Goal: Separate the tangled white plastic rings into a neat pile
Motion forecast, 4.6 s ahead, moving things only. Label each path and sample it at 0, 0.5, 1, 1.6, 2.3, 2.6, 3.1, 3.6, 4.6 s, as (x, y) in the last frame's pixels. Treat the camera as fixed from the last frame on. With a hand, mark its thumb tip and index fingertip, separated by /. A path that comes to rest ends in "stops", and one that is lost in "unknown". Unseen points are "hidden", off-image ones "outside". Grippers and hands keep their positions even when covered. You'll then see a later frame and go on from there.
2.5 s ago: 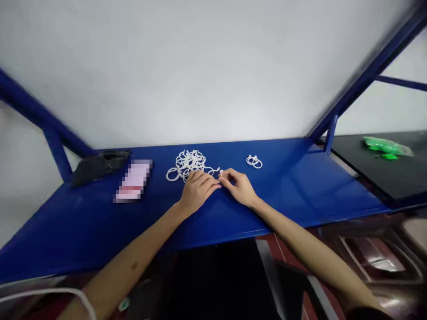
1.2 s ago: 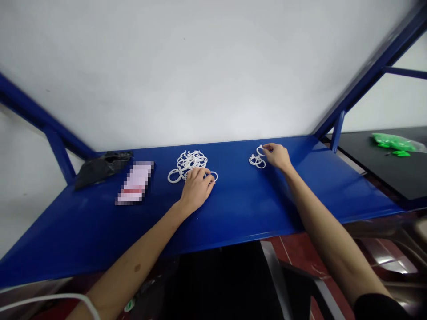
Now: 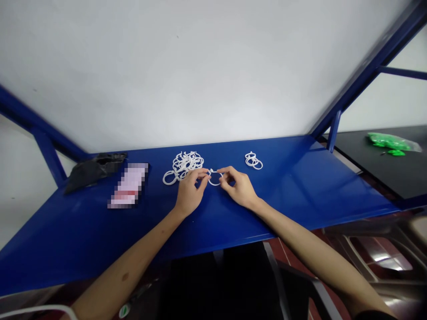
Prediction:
white plastic ring: (215, 178) (214, 183) (216, 187) (256, 159) hidden hidden hidden hidden hidden
white plastic ring: hidden hidden hidden hidden (191, 168) (210, 171) (213, 177) (214, 175) (220, 175)
left hand: (209, 176)/(209, 171) (210, 178)/(211, 177) (214, 181)/(215, 182) (194, 170)/(191, 162) (196, 167)/(194, 169) (208, 174)/(206, 175) (216, 183)/(214, 178) (211, 174)/(210, 165) (214, 179)/(219, 168)
right hand: (221, 178)/(219, 172) (218, 182)/(219, 184) (221, 185)/(219, 188) (253, 156)/(250, 156) (231, 170)/(229, 165) (221, 180)/(219, 171) (219, 182)/(217, 180) (221, 177)/(219, 178) (224, 175)/(222, 177)

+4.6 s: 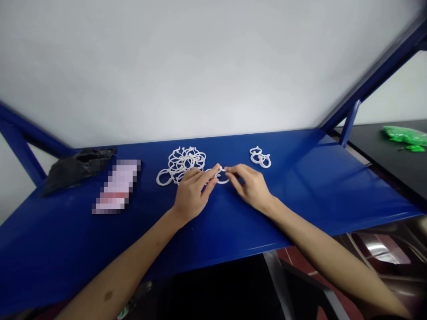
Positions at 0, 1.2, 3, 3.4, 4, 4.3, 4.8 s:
white plastic ring: hidden (213, 177) (265, 152) hidden hidden hidden hidden
white plastic ring: hidden hidden (198, 191) (201, 191) (211, 182) (213, 188) (275, 152)
left hand: (215, 180)/(221, 167) (219, 181)/(217, 185) (198, 182)/(202, 174) (198, 181)/(201, 181) (207, 175)/(208, 177) (208, 180)/(209, 184) (196, 178)/(195, 171)
right hand: (227, 176)/(224, 178) (221, 183)/(220, 181) (264, 148)/(264, 151) (250, 148)/(252, 145) (217, 181)/(214, 175) (218, 187)/(215, 190) (277, 149)/(274, 147)

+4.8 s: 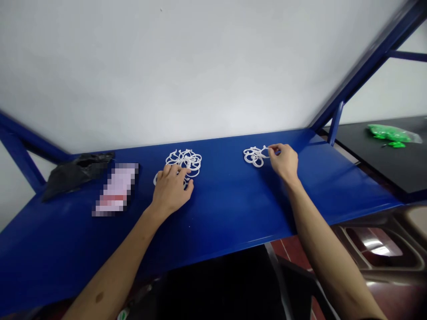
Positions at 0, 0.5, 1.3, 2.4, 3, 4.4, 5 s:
white plastic ring: hidden hidden (191, 183) (210, 178) (214, 177) (234, 156) (234, 156)
left hand: (192, 179)/(192, 172) (188, 183)/(193, 175) (192, 175)/(192, 177) (207, 176)/(204, 171) (206, 176)/(209, 171) (208, 180)/(207, 178) (203, 175)/(206, 168)
right hand: (268, 149)/(265, 147) (270, 155)/(270, 155) (226, 171)/(226, 168) (215, 179)/(212, 179) (217, 175)/(214, 177) (217, 182)/(215, 184) (212, 181)/(214, 175)

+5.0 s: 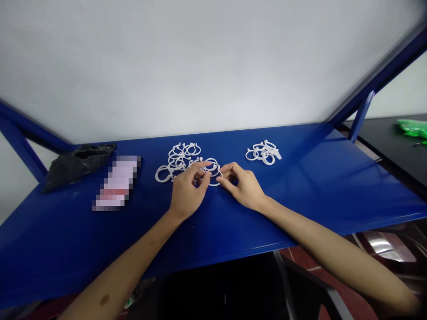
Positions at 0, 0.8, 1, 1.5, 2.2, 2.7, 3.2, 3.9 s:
white plastic ring: (213, 179) (219, 182) (232, 164) (254, 144) hidden hidden hidden hidden
white plastic ring: (211, 165) (211, 165) (211, 165) (210, 170) (215, 172) (216, 175) (218, 172) (214, 177)
left hand: (208, 172)/(212, 164) (218, 181)/(223, 172) (216, 177)/(218, 161) (208, 176)/(209, 175) (203, 173)/(212, 177) (209, 177)/(210, 166) (203, 171)/(209, 163) (211, 173)/(217, 165)
right hand: (218, 179)/(220, 172) (224, 181)/(221, 182) (235, 159)/(235, 162) (255, 144)/(255, 144) (220, 171)/(218, 165) (221, 171)/(218, 169) (225, 167)/(219, 163) (219, 175)/(215, 177)

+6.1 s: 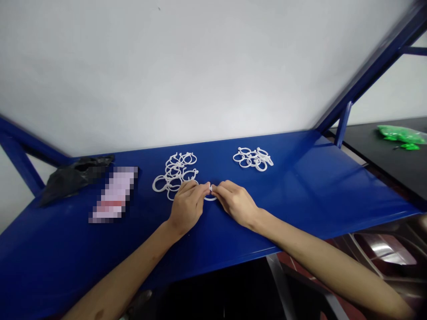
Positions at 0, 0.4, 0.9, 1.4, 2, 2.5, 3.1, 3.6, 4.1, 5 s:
white plastic ring: (211, 193) (211, 195) (211, 196) (222, 180) (257, 162) hidden hidden hidden hidden hidden
white plastic ring: (191, 175) (191, 175) (191, 175) (193, 175) (196, 174) (201, 177) (208, 181) (210, 184) (263, 152) hidden
left hand: (207, 189)/(212, 187) (209, 191)/(210, 194) (208, 191)/(212, 194) (203, 179)/(201, 173) (197, 177)/(201, 172) (203, 177)/(207, 171) (207, 178)/(207, 170) (208, 184)/(215, 175) (201, 177)/(201, 169) (215, 176)/(214, 180)
right hand: (214, 192)/(212, 196) (217, 192)/(213, 195) (216, 194)/(211, 196) (226, 174)/(220, 172) (255, 161)/(251, 158) (250, 163)/(246, 160) (215, 182)/(212, 177) (214, 186)/(209, 189) (258, 149)/(255, 147) (227, 171)/(225, 166)

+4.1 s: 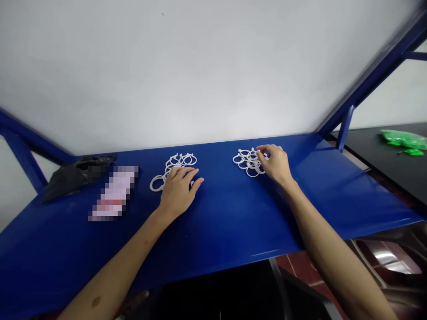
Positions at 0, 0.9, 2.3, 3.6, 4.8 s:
white plastic ring: hidden (213, 172) (259, 155) hidden hidden
white plastic ring: hidden (200, 169) (201, 172) (216, 177) (252, 160)
left hand: (201, 178)/(200, 170) (213, 177)/(212, 181) (205, 179)/(202, 177) (217, 182)/(215, 179) (186, 170)/(182, 169)
right hand: (258, 151)/(256, 149) (226, 172)/(224, 168) (254, 152)/(250, 149) (221, 177)/(220, 178) (254, 160)/(248, 158)

